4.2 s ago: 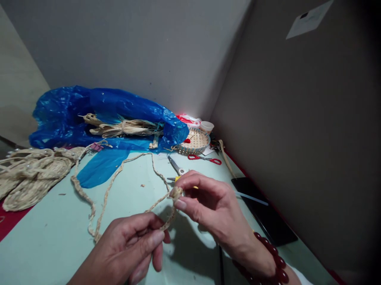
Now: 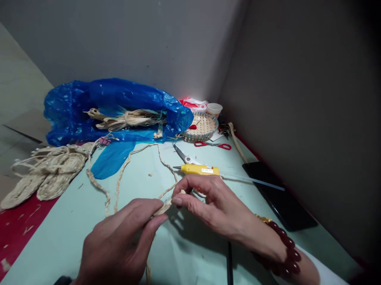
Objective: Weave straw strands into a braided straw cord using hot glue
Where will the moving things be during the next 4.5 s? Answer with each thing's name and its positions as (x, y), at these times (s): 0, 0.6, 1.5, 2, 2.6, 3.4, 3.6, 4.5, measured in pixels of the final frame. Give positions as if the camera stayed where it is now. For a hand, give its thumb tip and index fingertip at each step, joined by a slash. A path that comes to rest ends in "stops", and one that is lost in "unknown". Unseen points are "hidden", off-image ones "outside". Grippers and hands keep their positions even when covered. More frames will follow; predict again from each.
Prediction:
braided straw cord: (165, 207) (165, 210) (162, 213) (161, 212) (161, 205) (157, 204) stops
left hand: (156, 213)/(163, 211) (154, 210)/(155, 217) (165, 206)/(160, 216) (163, 210)/(160, 213) (159, 205)/(154, 211) (152, 213)/(159, 212) (149, 212)/(157, 211) (159, 203)/(159, 204)
right hand: (173, 197)/(176, 206) (166, 211)/(165, 210) (168, 212)/(161, 208) (166, 215)/(162, 214) (165, 210)/(161, 206) (167, 211)/(160, 213) (163, 212)/(161, 207) (166, 219)/(161, 217)

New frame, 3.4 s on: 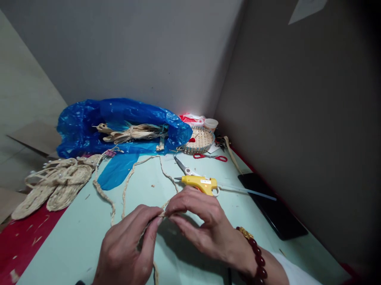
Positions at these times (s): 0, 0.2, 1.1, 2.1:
left hand: (158, 220)/(164, 219) (155, 220)/(163, 218) (164, 210)/(164, 212) (166, 215)/(169, 219)
right hand: (172, 217)/(166, 219) (169, 218)/(167, 214) (172, 225)/(167, 222) (171, 212)/(168, 215)

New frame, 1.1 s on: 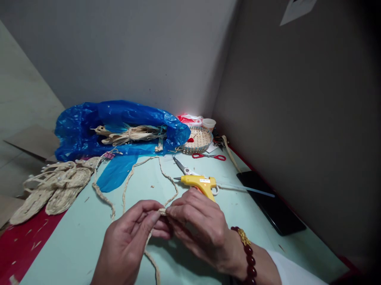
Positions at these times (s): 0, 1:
left hand: (164, 210)/(164, 211) (166, 214)/(169, 218)
right hand: (172, 223)/(167, 221) (171, 211)/(168, 214)

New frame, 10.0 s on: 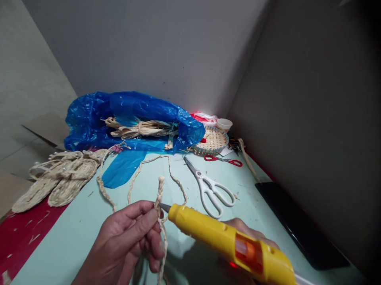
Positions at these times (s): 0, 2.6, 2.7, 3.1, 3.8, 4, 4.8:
braided straw cord: (159, 207) hidden hidden hidden (167, 215) (170, 219) (176, 225)

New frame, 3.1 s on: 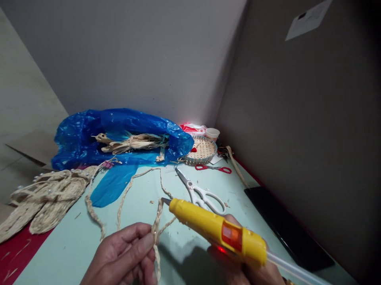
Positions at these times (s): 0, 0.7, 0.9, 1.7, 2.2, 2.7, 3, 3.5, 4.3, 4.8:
braided straw cord: hidden (154, 232) (157, 236) (162, 241) (155, 244) (154, 243) (152, 246) (150, 245) (148, 255) (145, 257)

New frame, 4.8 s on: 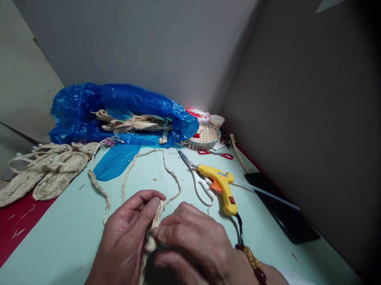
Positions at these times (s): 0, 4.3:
right hand: (155, 261)/(152, 248) (217, 170)/(204, 182)

